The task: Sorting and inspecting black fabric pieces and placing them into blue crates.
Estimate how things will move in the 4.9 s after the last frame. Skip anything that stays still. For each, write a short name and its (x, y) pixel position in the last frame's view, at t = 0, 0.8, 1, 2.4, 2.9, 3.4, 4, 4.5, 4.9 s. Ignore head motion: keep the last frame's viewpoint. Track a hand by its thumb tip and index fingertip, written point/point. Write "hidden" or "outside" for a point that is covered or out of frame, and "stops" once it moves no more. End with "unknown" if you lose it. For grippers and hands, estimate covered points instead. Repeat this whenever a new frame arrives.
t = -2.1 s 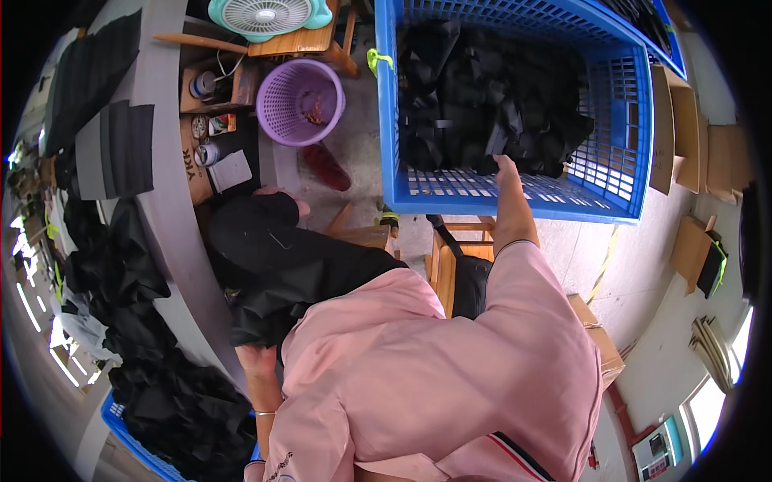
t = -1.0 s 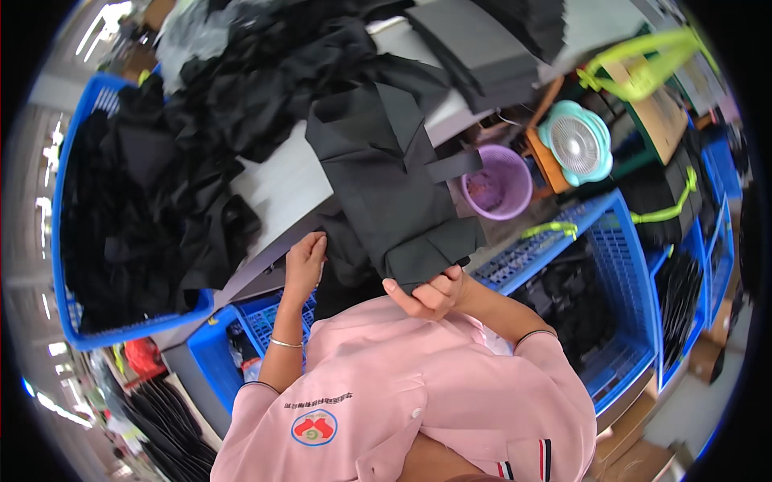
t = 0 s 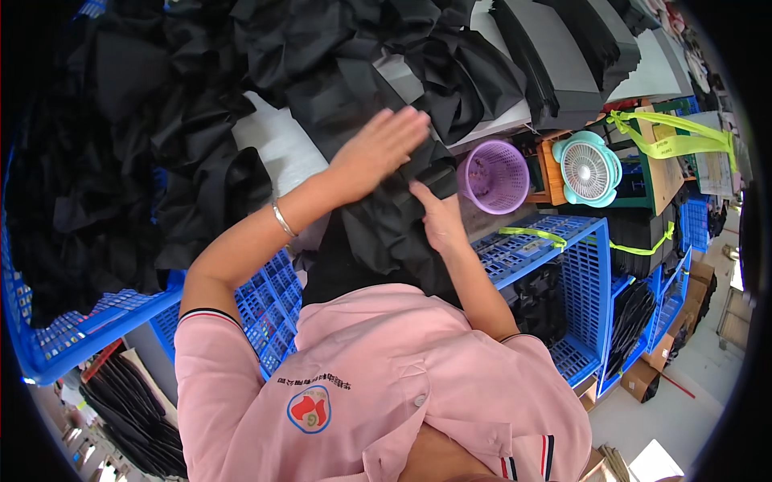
black fabric pouch with strap: (368, 133) (391, 152) (392, 153) (414, 186) (527, 325) (530, 302) hidden hidden hidden
black fabric pouch with strap: (388, 235) (388, 235) (388, 235) (388, 235) (401, 251) (372, 242) (409, 242) (376, 203) (350, 180)
black fabric pouch with strap: (470, 82) (470, 82) (470, 82) (470, 82) (518, 210) (478, 174) stops
left hand: (405, 159)/(428, 128) (400, 141)/(400, 93) (402, 148)/(398, 95) (387, 141)/(389, 106) (378, 216)/(376, 189) (330, 216)/(307, 201) (370, 210)/(384, 199) (320, 155)/(341, 147) (311, 168)/(328, 141)
right hand: (415, 181)/(420, 161) (416, 193)/(416, 177) (429, 190)/(426, 175) (437, 231)/(438, 212) (507, 348)/(509, 344) (517, 317)/(527, 318) (448, 214)/(444, 190) (383, 252)/(414, 221) (387, 193)/(398, 183)

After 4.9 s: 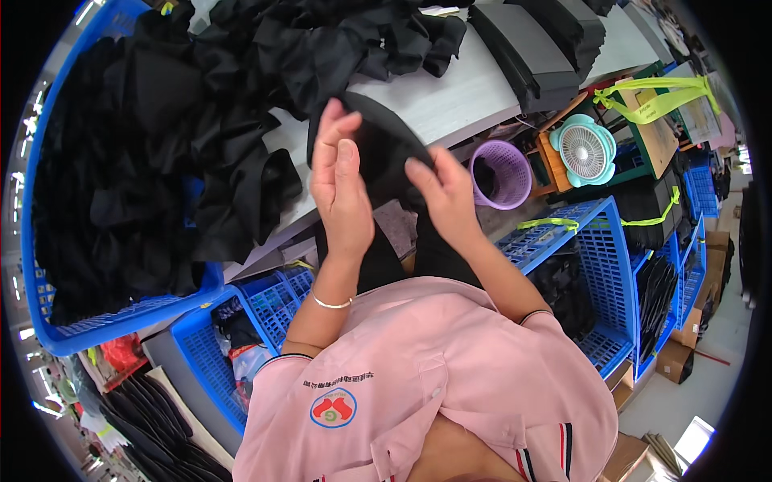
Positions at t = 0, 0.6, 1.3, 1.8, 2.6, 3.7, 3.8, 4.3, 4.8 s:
black fabric pouch with strap: (376, 147) (381, 139) (373, 141) (361, 140) (392, 129) (403, 129) (404, 128) (383, 145) (387, 139)
left hand: (344, 142)/(355, 122) (380, 166)/(372, 139) (344, 127)/(314, 122) (353, 189)/(354, 168) (394, 179)/(384, 164) (376, 169)/(375, 153) (380, 170)/(381, 159) (337, 149)/(335, 135) (352, 167)/(350, 163)
right hand: (406, 171)/(413, 164) (408, 117)/(408, 118) (388, 184)/(386, 165) (372, 211)/(375, 176) (445, 163)/(444, 152) (438, 153)/(446, 151) (442, 150)/(448, 147) (429, 169)/(442, 147) (416, 191)/(417, 187)

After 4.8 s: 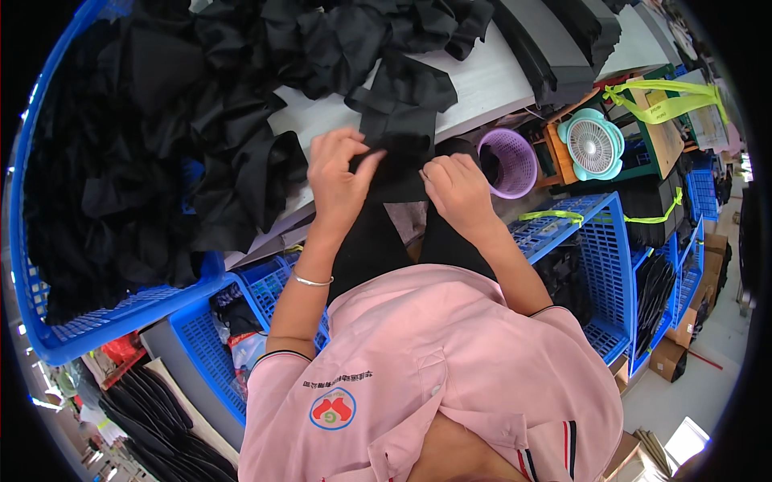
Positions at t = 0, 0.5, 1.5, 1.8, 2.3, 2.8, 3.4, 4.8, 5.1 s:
black fabric pouch with strap: (402, 124) (400, 128) (416, 165) (414, 159) (413, 137) (382, 100) stops
gray foam sheet: (550, 33) (550, 33) (550, 33) (550, 33) (550, 33) (550, 33) (556, 36) (483, 185) (465, 222)
left hand: (363, 152)/(361, 148) (360, 109)/(352, 103) (425, 166)/(419, 160) (368, 144)/(366, 134) (428, 113)/(428, 89) (404, 66)/(381, 33) (447, 115)/(458, 93) (392, 175)/(460, 174) (416, 203)/(413, 193)
right hand: (429, 179)/(432, 175) (482, 113)/(458, 119) (424, 185)/(414, 173) (473, 143)/(481, 133) (435, 82)/(433, 75) (526, 45)/(545, 34) (548, 78)/(548, 66) (497, 245)/(517, 218) (517, 249)/(522, 232)

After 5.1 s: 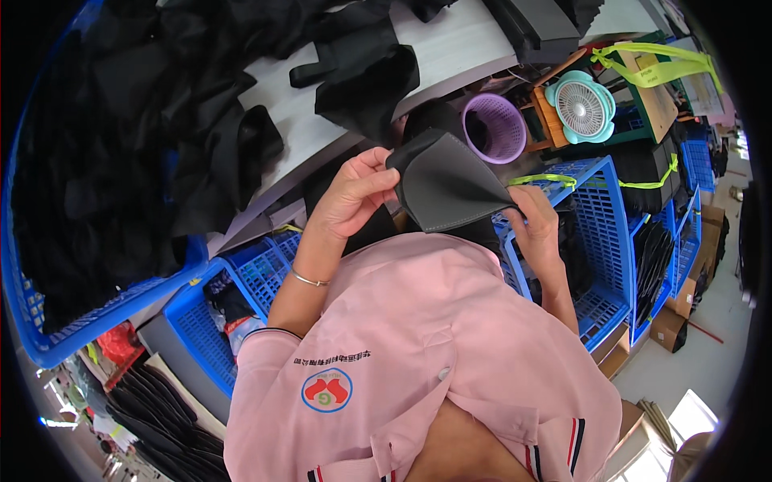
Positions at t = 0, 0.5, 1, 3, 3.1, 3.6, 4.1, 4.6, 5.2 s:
black fabric pouch with strap: (362, 70) (360, 54) (397, 64) (413, 83) (411, 81) (363, 85) (393, 84) (397, 80) (391, 76)
gray foam sheet: (444, 181) (401, 129) (433, 132) hidden hidden hidden hidden hidden hidden
left hand: (392, 166)/(388, 156) (343, 134)/(340, 122) (411, 129)/(424, 113) (398, 162)/(409, 119) (392, 162)/(399, 117) (332, 165)/(332, 141) (398, 152)/(397, 149) (402, 158)/(402, 147) (381, 96)/(382, 77)
right hand: (507, 211)/(510, 192) (462, 200)/(466, 180) (440, 161)/(443, 126) (443, 98)/(416, 90) (434, 98)/(407, 92) (364, 142)/(352, 127) (383, 139)/(378, 121) (381, 127)/(378, 109) (373, 127)/(372, 95)

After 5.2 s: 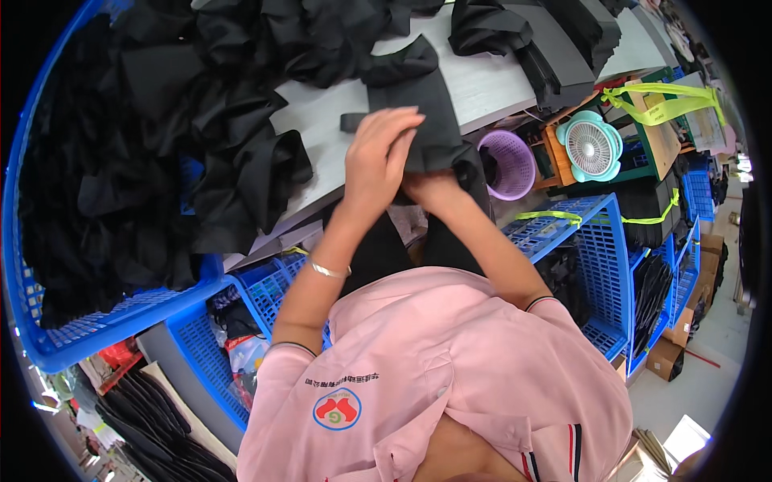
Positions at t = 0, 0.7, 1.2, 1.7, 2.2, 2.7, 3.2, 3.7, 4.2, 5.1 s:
black fabric pouch with strap: (419, 114) (425, 125) (400, 165) (469, 218) (481, 203) (551, 265) (570, 267) hidden hidden hidden
black fabric pouch with strap: (489, 166) (489, 166) (489, 166) (489, 166) (489, 166) (489, 166) (489, 166) (489, 166) (490, 174) (541, 148)
gray foam sheet: hidden hidden hidden (475, 166) (492, 149) hidden hidden hidden hidden hidden
left hand: (412, 135)/(414, 117) (408, 127)/(388, 94) (380, 182)/(384, 174) (431, 213)/(434, 193) (456, 222)/(454, 205) (486, 221)/(485, 206) (417, 120)/(413, 108) (382, 132)/(383, 111) (387, 138)/(385, 115) (533, 175)/(534, 165)
right hand: (396, 162)/(397, 130) (403, 191)/(404, 178) (442, 252)/(441, 235) (490, 211)/(484, 199) (503, 205)/(511, 207) (558, 272)/(558, 271) (549, 229)/(548, 226) (461, 181)/(462, 183) (482, 176)/(483, 173) (545, 206)/(556, 197)

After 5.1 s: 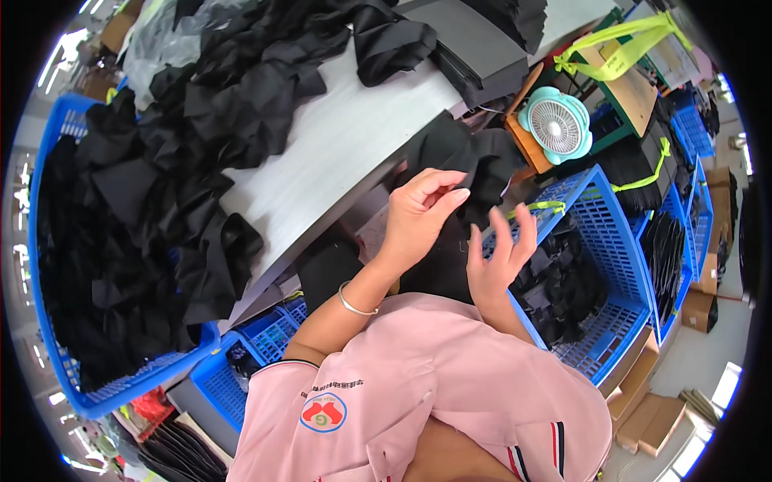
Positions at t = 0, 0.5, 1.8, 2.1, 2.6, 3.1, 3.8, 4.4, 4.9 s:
black fabric pouch with strap: (464, 163) (403, 207) (359, 170) (362, 173) (346, 172) (339, 197) (355, 252) (403, 290) (397, 266)
left hand: (460, 194)/(462, 182) (450, 281)/(451, 279) (417, 271)/(387, 239) (381, 245)/(356, 222) (291, 160)/(302, 165) (297, 163)/(304, 173) (305, 210)/(319, 214) (387, 303)/(396, 291) (393, 282)/(404, 256)
right hand: (491, 220)/(499, 209) (398, 225)/(394, 205) (318, 155)/(304, 144) (337, 169)/(325, 155) (318, 170)/(318, 154) (356, 203)/(384, 158) (374, 211)/(361, 205) (336, 252)/(349, 268) (351, 226)/(353, 238)

